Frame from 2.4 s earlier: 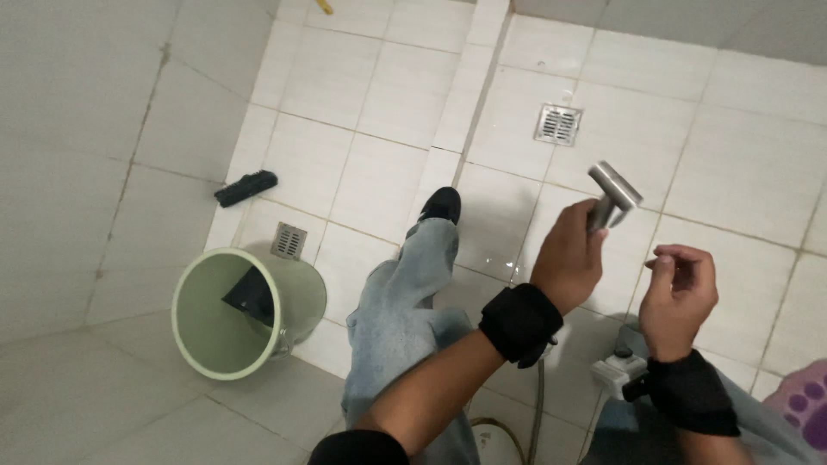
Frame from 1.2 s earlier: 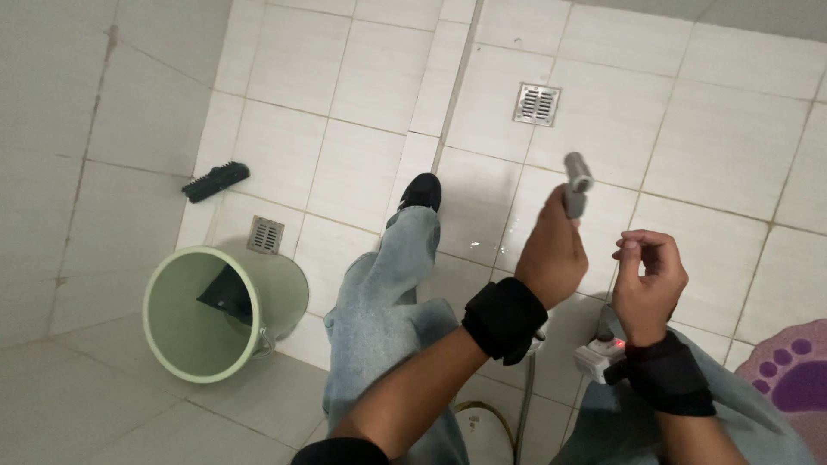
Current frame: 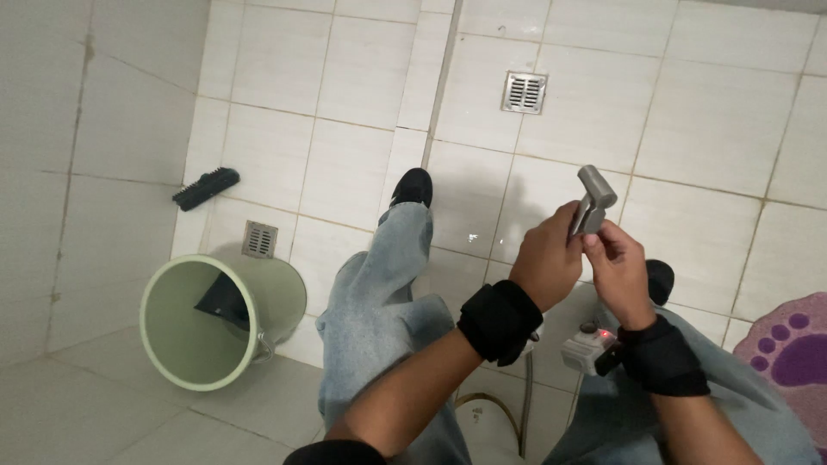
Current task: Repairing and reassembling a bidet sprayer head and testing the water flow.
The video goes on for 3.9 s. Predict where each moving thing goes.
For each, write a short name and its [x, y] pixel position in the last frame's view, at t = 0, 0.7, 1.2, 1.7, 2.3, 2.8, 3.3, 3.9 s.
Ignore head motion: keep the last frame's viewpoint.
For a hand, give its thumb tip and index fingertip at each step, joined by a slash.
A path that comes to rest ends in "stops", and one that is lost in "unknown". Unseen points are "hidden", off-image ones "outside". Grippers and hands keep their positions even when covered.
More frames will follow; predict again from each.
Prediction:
metal bidet sprayer with hose: [593, 201] [591, 207] [598, 203] [624, 209] [661, 237] [814, 255] outside hidden
left hand: [583, 232]/[584, 207] [581, 234]/[584, 221] [580, 235]/[586, 210] [609, 231]/[615, 201] [630, 274]/[646, 223] [564, 299]/[570, 279] [610, 302]/[618, 285] [615, 264]/[614, 257]
right hand: [586, 235]/[576, 228] [591, 230]/[574, 240] [589, 232]/[582, 240] [612, 230]/[627, 233] [642, 248]/[655, 247] [765, 273]/[787, 260] outside unknown

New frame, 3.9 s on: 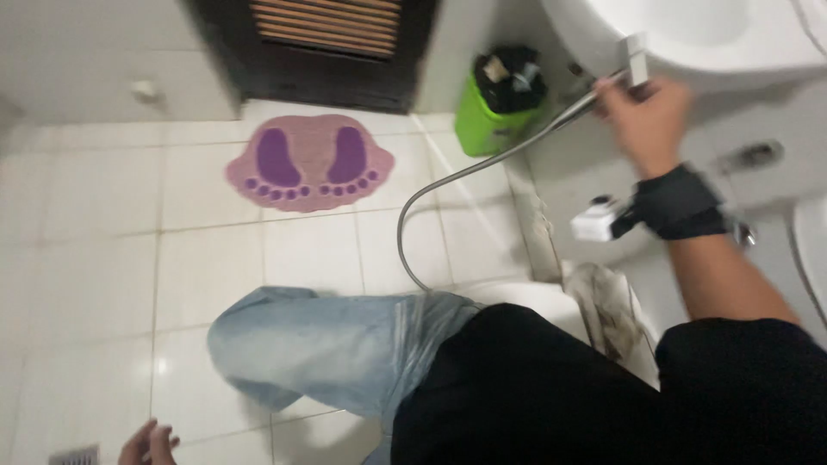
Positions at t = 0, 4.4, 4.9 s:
right hand: [605, 85]/[604, 94] outside unknown

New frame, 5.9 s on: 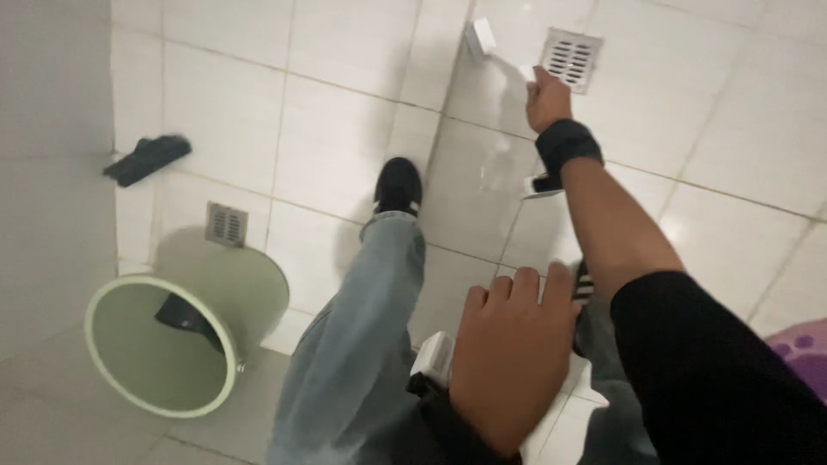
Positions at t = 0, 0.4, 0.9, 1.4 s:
white long-handled scrub brush: [505, 59] [573, 95] [505, 93] [519, 75]
left hand: [573, 316]/[555, 273] [562, 284]/[540, 238] [580, 271]/[559, 245] [579, 260]/[560, 243]
right hand: [530, 92]/[532, 75] [572, 128]/[577, 111] [523, 114]/[529, 95] [534, 109]/[542, 89]

